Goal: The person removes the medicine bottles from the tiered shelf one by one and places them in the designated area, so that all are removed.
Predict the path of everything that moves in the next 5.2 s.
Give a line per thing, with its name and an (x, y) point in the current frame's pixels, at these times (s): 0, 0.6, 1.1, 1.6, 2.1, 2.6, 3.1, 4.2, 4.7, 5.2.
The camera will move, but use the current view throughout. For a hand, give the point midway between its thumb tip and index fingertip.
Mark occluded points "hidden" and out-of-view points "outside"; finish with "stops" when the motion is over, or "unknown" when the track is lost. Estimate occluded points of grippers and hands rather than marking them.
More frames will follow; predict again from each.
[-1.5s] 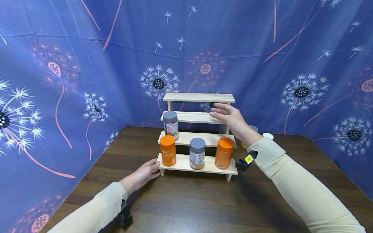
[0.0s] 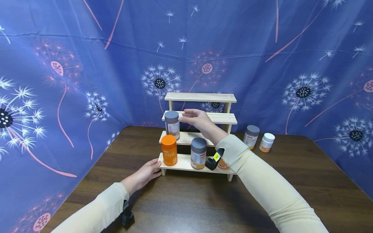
grey-lidded medicine bottle: (173, 125) (173, 125) (172, 125) (174, 125) (176, 121) (185, 117) (196, 115) (214, 112) (228, 111) (244, 110)
right hand: (184, 114) (176, 118) (175, 121) (175, 120) (179, 114) (189, 110) (199, 109) (218, 106) (233, 104) (249, 103)

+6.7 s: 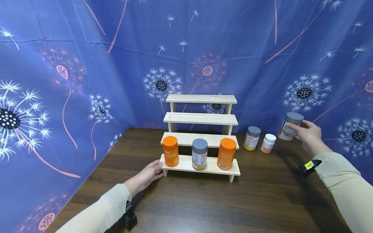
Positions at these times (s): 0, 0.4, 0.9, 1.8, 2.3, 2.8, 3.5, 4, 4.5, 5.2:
grey-lidded medicine bottle: (290, 127) (291, 135) (289, 142) stops
right hand: (300, 121) (300, 130) (297, 138) unknown

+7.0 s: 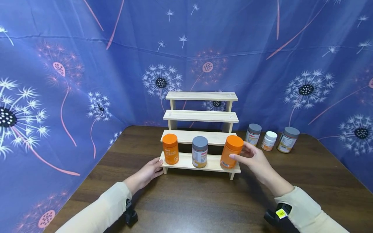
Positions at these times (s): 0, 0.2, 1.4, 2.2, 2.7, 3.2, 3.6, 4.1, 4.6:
orange medicine bottle: (232, 151) (238, 150) (265, 149) (280, 151) (290, 153) (297, 153) (298, 153) stops
right hand: (237, 148) (245, 145) (271, 145) (286, 148) (297, 149) (307, 150) (308, 150) (310, 149) (312, 147)

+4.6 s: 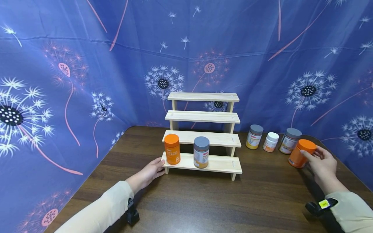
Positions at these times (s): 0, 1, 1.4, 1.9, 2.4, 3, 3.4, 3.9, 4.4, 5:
right hand: (315, 148) (319, 139) (311, 138) (304, 137) (295, 138) (283, 138) (272, 140) (260, 142) (248, 145) (235, 144)

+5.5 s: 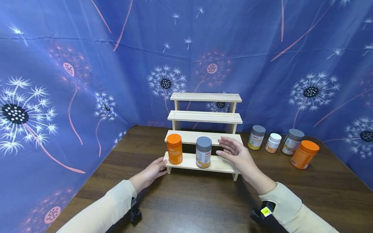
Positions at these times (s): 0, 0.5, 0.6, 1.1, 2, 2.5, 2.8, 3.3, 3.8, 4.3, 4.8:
grey-lidded medicine bottle: (203, 153) (203, 153) (203, 153) (203, 153) (203, 153) (204, 152) (207, 152) (216, 151) (224, 152) (233, 153) (241, 153)
right hand: (223, 145) (213, 146) (212, 147) (205, 151) (202, 155) (203, 154) (206, 153) (215, 151) (224, 151) (232, 152) (241, 151)

